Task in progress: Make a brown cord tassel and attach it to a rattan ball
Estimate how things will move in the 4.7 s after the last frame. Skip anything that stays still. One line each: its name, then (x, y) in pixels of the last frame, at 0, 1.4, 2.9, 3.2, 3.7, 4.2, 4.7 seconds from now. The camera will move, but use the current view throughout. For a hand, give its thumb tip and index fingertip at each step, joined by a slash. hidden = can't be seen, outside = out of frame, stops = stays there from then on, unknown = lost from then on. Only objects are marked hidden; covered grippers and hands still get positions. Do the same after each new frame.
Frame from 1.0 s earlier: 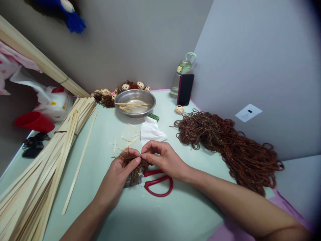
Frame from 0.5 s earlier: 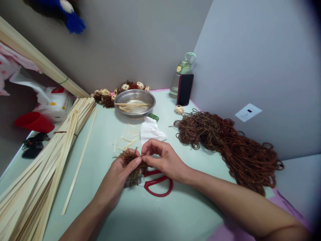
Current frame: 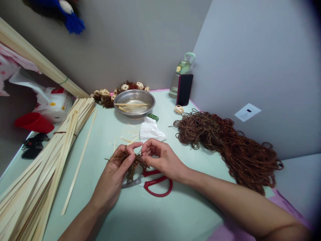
right hand: (141, 159)/(143, 154) (140, 156)/(145, 151) (138, 160)/(143, 154) (141, 159)/(144, 154) (142, 160)/(141, 160) (144, 159)/(136, 161) (143, 151)/(140, 154)

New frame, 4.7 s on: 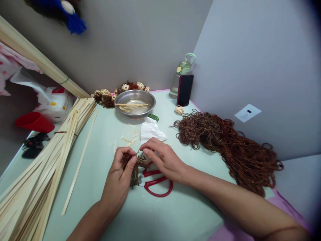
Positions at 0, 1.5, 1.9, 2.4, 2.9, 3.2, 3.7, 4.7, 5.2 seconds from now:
left hand: (134, 156)/(134, 155) (137, 155)/(137, 156) (145, 160)/(144, 160) (138, 153)/(138, 155) (143, 159)/(140, 160) (141, 156)/(140, 157) (140, 156)/(137, 160) (135, 152)/(135, 156) (138, 154)/(137, 157)
right hand: (144, 151)/(140, 154) (141, 156)/(143, 155) (143, 152)/(142, 151) (140, 155)/(142, 155) (141, 154)/(147, 161) (143, 153)/(145, 159) (144, 160)/(142, 159) (143, 158)/(144, 156) (143, 157)/(145, 154)

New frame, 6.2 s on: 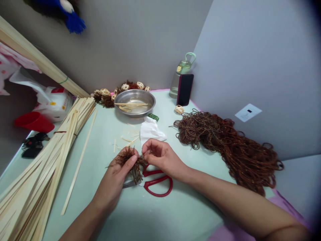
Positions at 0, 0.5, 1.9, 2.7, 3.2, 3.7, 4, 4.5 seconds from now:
left hand: (137, 154)/(138, 156) (135, 153)/(136, 156) (139, 155)/(139, 157) (139, 155)/(139, 156) (139, 153)/(141, 155) (134, 151)/(133, 154) (139, 155)/(140, 154) (132, 151)/(132, 154)
right hand: (143, 160)/(144, 155) (143, 156)/(145, 148) (144, 147)/(146, 154) (140, 156)/(141, 157) (141, 160)/(142, 154) (138, 159)/(144, 152) (140, 157)/(144, 150) (142, 160)/(142, 151)

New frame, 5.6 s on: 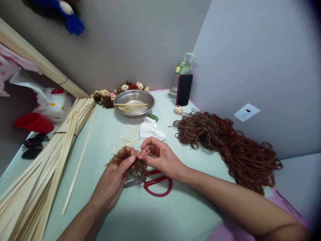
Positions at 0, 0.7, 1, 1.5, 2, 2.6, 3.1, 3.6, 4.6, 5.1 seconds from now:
left hand: (135, 153)/(135, 157) (137, 154)/(136, 151) (138, 154)/(138, 155) (134, 152)/(131, 152) (138, 154)/(139, 156) (139, 156)/(140, 158) (137, 154)/(136, 157) (138, 153)/(136, 155) (138, 155)/(138, 155) (139, 156)/(141, 155)
right hand: (142, 160)/(142, 150) (140, 156)/(142, 155) (142, 154)/(143, 159) (137, 158)/(141, 158) (139, 153)/(143, 155) (143, 163)/(140, 157) (142, 164)/(141, 154) (145, 154)/(144, 154) (137, 159)/(142, 159) (138, 163)/(142, 159)

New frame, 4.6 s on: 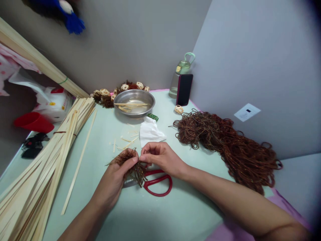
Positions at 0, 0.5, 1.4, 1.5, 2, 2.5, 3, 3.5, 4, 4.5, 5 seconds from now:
right hand: (138, 159)/(142, 159) (139, 163)/(142, 159) (141, 155)/(144, 156) (140, 154)/(144, 156) (139, 155)/(143, 158) (139, 157)/(143, 160) (139, 157)/(142, 158) (143, 162)/(143, 161) (140, 160)/(143, 159) (144, 162)/(142, 159) (142, 159)/(142, 158)

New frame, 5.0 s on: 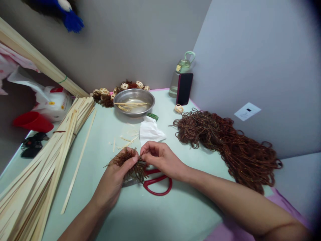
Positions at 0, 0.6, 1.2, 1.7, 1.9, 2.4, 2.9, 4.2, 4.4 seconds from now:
right hand: (141, 158)/(142, 157) (142, 161)/(142, 158) (143, 161)/(143, 160) (140, 157)/(142, 157) (142, 149)/(143, 154) (143, 155)/(141, 157) (143, 156)/(142, 158) (139, 153)/(145, 157) (139, 154)/(144, 155)

